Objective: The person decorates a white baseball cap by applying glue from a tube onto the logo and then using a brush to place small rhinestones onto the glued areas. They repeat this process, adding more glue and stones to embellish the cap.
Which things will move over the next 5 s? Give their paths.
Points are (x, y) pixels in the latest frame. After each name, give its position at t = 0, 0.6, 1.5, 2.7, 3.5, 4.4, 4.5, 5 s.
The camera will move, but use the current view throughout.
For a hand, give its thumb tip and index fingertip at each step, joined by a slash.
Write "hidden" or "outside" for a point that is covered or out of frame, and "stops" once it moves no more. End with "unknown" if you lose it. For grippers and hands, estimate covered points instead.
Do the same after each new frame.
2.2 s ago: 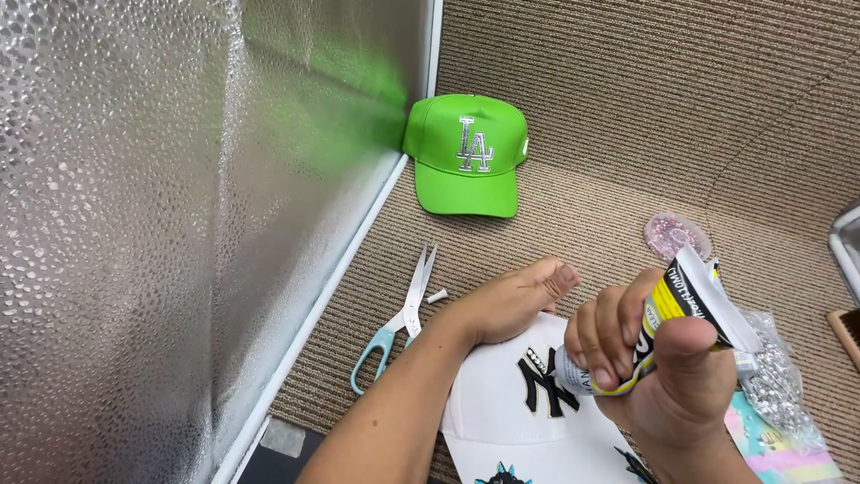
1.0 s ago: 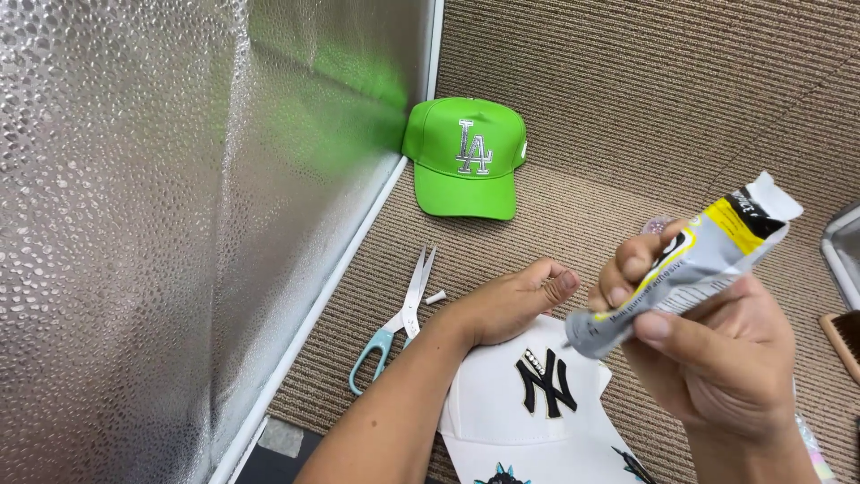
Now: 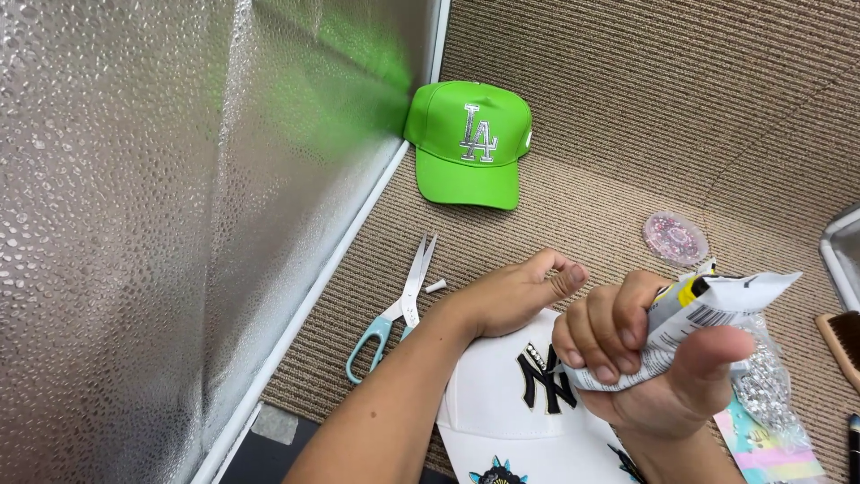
silver and yellow E7000 glue tube: (672, 329) (648, 330) (715, 316) (657, 327) (677, 290) (663, 337) (657, 338) (654, 335)
right hand: (750, 346)/(641, 348) (671, 324)/(618, 346) (772, 355)/(693, 297) (648, 305)/(644, 325) (735, 303)/(663, 251) (713, 338)/(652, 342) (671, 324)/(643, 341) (627, 322)/(627, 325)

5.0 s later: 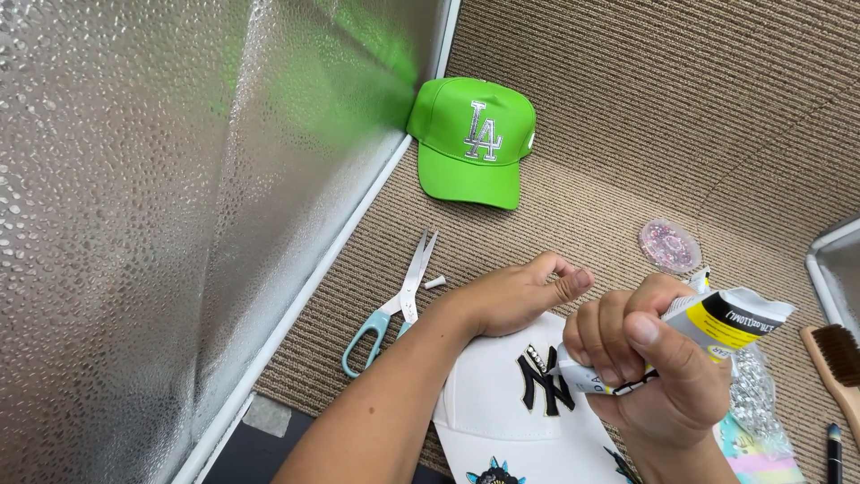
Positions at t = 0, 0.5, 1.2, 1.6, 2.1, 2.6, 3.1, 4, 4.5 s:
silver and yellow E7000 glue tube: (668, 343) (672, 344) (666, 342) (671, 343) (709, 292) (704, 299) (683, 333) (652, 335) (652, 331)
right hand: (641, 329)/(641, 332) (638, 331)/(643, 331) (638, 337)/(645, 340) (645, 336)/(646, 339) (674, 335)/(712, 258) (725, 282)/(713, 265) (794, 355)/(653, 332) (635, 322)/(632, 337) (638, 308)/(635, 329)

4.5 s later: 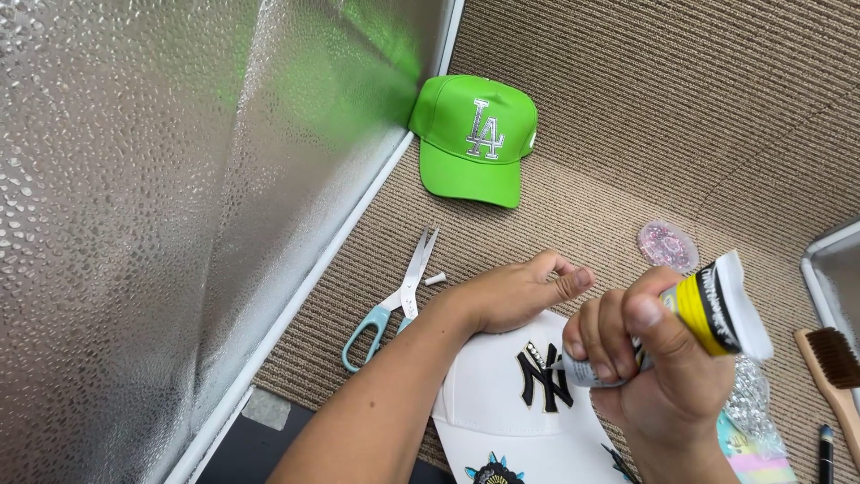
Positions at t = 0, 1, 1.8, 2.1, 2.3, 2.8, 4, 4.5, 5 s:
white NY baseball cap: (525, 403) (528, 404) (526, 403) (524, 403) (525, 404) (540, 403) (560, 415) (561, 412) (557, 403)
left hand: (583, 277)/(569, 278) (590, 277)/(579, 283) (590, 278)/(578, 283) (591, 278)/(577, 282) (591, 278)/(577, 282) (606, 280)/(590, 255) (575, 263)/(548, 274) (563, 252)/(563, 260) (548, 240)/(535, 279)
right hand: (642, 308)/(639, 329) (647, 295)/(636, 253) (672, 296)/(646, 321) (661, 292)/(648, 319) (648, 294)/(637, 315) outside (713, 346)/(744, 309) (752, 376)/(747, 335) outside

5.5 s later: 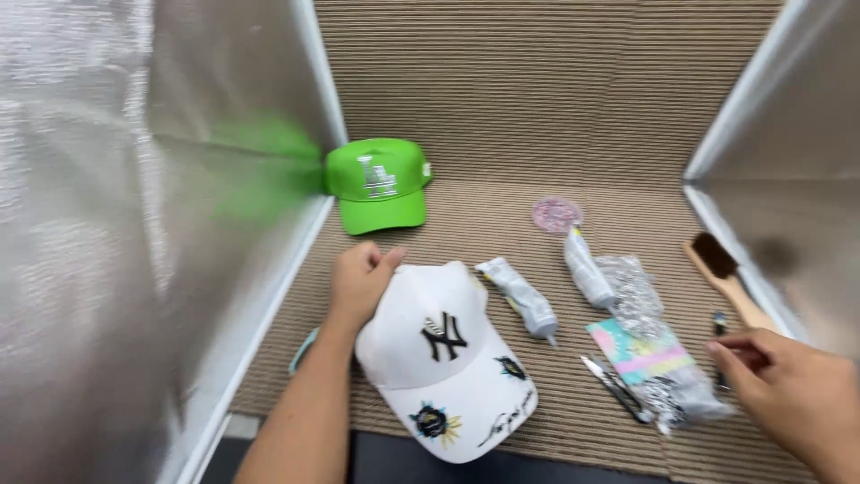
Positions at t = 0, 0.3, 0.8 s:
left hand: (398, 255)/(381, 276) (394, 275)/(396, 268) (352, 340)/(336, 297)
right hand: (722, 352)/(736, 347) (691, 354)/(703, 335) (700, 345)/(713, 326)

